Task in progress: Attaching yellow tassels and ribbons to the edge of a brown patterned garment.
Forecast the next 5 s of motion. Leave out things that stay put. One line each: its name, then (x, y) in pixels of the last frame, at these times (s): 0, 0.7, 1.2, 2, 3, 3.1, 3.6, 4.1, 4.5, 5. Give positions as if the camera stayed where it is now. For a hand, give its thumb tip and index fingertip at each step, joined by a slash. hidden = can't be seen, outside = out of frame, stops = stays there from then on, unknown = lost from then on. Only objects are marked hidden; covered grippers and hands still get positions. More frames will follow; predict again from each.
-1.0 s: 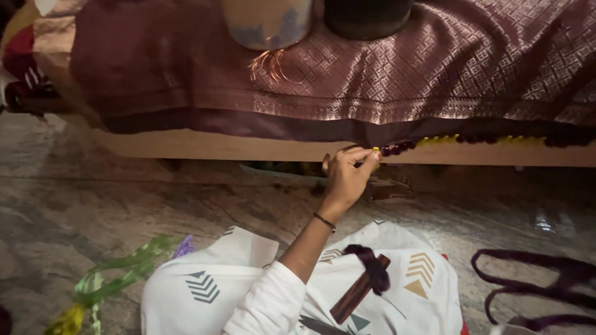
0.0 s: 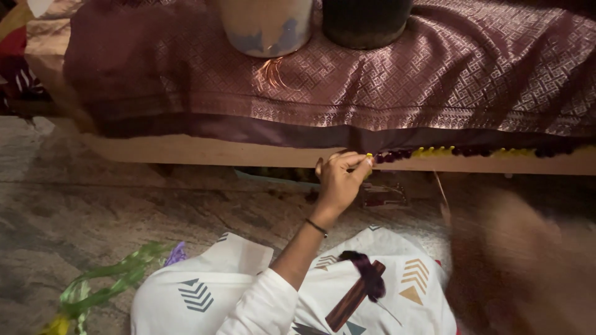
yellow thread bundle with needle: (369, 156) (363, 173) (362, 157) hidden (359, 166) (358, 167) (359, 158) stops
thin copper thread strand: hidden (374, 167) (374, 155) (359, 160) hidden hidden (363, 162) (365, 163) stops
left hand: (371, 161)/(370, 164) (365, 162)/(371, 166) (365, 160)/(366, 162) (364, 162)/(362, 162) (357, 164)/(364, 167) stops

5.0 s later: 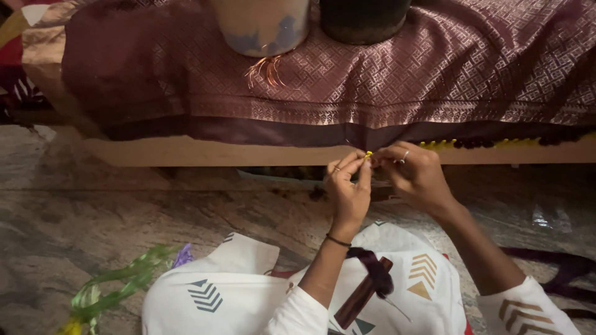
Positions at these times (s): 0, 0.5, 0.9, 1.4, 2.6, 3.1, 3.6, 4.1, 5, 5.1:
yellow thread bundle with needle: (369, 156) (368, 156) (371, 154) hidden (366, 153) (367, 161) (370, 159) (372, 164) (378, 167) (380, 151)
thin copper thread strand: (374, 161) (378, 159) (380, 158) (357, 152) (370, 156) (375, 153) hidden hidden hidden (376, 154)
left hand: (368, 162)/(368, 160) (370, 160)/(375, 164) (370, 160)/(371, 159) (368, 160)/(369, 158) (371, 157)/(366, 156) (367, 157)/(367, 160) (368, 157)/(366, 158) (373, 163)/(376, 155) (379, 152)/(374, 149) (377, 149)/(372, 146)
right hand: (384, 162)/(377, 158) (377, 168)/(372, 158) (399, 162)/(393, 152) (362, 149)/(356, 144) (379, 164)/(375, 156) (382, 145)/(380, 145) (377, 152)/(374, 151) (384, 153)/(381, 153) (385, 156)/(385, 150) (384, 156)/(386, 148)

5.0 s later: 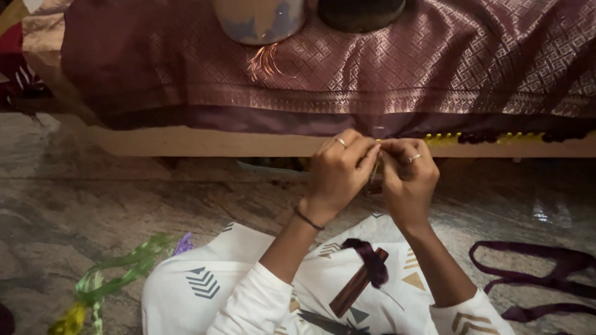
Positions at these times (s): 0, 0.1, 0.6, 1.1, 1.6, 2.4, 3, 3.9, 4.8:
black-handled scissors: (345, 329) (345, 329) (345, 329) (345, 329) (345, 329) (345, 329) (345, 329) (345, 329) outside
yellow thread bundle with needle: (376, 162) (379, 146) (374, 146) (379, 157) (383, 149) (390, 149) (394, 152) (383, 152) (381, 147)
thin copper thread strand: hidden (375, 149) (374, 145) hidden hidden (386, 134) hidden hidden (374, 143)
left hand: (377, 146)/(372, 144) (375, 144)/(371, 141) (364, 135)/(361, 136) (381, 145)/(379, 139) (381, 136)/(374, 134) (371, 130)/(370, 132) (390, 129)/(392, 143) (377, 156)/(377, 155) (365, 148)/(367, 149)
right hand: (384, 151)/(384, 145) (382, 151)/(385, 143) (388, 148)/(388, 149) (392, 143)/(392, 142) (388, 137)/(388, 131) (411, 136)/(413, 133) (406, 131)/(406, 130) (388, 309)/(389, 304) outside

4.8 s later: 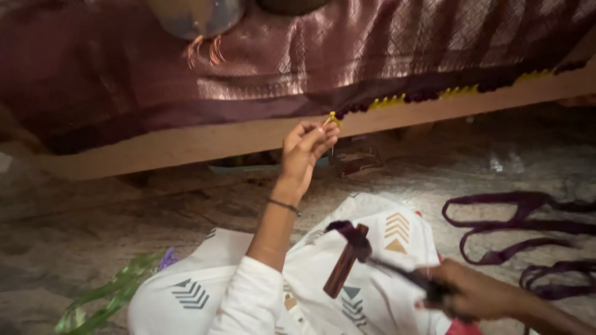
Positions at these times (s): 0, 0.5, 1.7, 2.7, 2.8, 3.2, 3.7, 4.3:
black-handled scissors: (416, 278) (402, 187) (429, 138) (410, 125) (411, 127) (432, 189) hidden hidden
yellow thread bundle with needle: (333, 124) (329, 127) (328, 136) (330, 138) (331, 138) (316, 151) (310, 173) (322, 217)
left hand: (319, 127)/(321, 128) (319, 131)/(320, 131) (323, 132)/(333, 133) (327, 134)/(337, 136) (327, 133)/(337, 136) (311, 144)/(319, 145) (303, 167)/(312, 166) (282, 163)/(283, 160)
right hand: (421, 305)/(432, 299) (417, 212)/(433, 229) (453, 176)/(444, 143) (427, 164)/(431, 139) (426, 165)/(433, 141) (439, 215)/(434, 209) (365, 261)/(366, 257) (330, 234)/(328, 238)

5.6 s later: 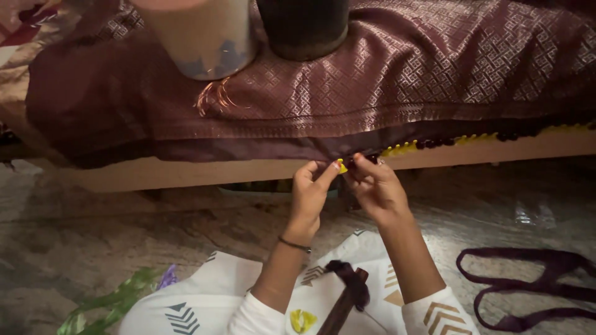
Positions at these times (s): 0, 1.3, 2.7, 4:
left hand: (338, 166)/(340, 167) (341, 177)/(342, 171) (300, 206)/(309, 190) unknown
right hand: (364, 158)/(363, 156) (474, 199)/(470, 198) (564, 210)/(554, 207) unknown

